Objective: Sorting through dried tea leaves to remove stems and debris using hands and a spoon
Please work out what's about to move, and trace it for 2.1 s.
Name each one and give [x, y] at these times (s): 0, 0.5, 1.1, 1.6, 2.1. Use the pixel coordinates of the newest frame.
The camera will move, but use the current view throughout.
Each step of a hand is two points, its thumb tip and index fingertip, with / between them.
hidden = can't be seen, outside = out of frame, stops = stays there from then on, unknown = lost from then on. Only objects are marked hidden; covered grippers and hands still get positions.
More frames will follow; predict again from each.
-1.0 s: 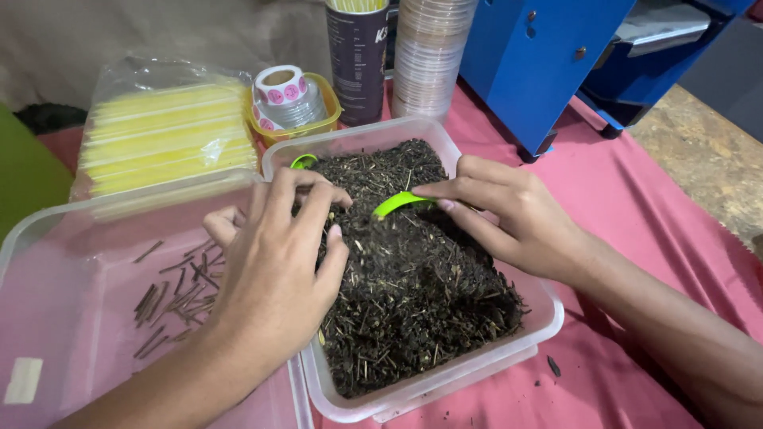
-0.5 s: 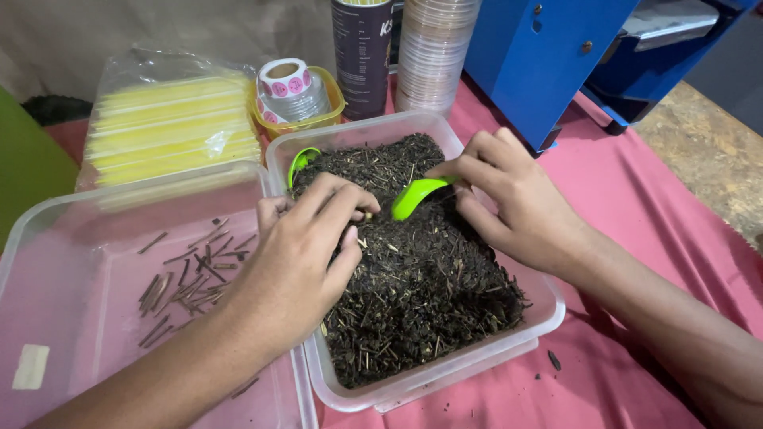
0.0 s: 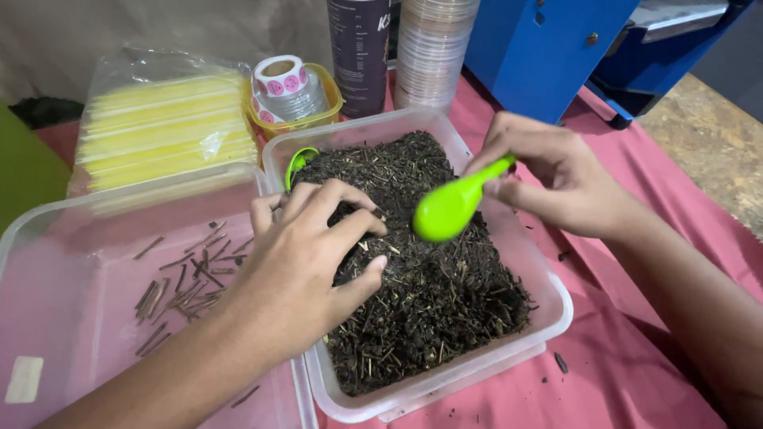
green plastic spoon: [461, 197] [454, 195] [494, 270] [464, 215] [458, 222]
left hand: [381, 265]/[380, 240] [381, 261]/[387, 223] [375, 257]/[385, 243] [399, 279]/[399, 228] [400, 283]/[403, 229]
right hand: [489, 187]/[468, 173] [471, 191]/[453, 180] [513, 245]/[491, 256] [476, 211]/[458, 192] [476, 205]/[456, 200]

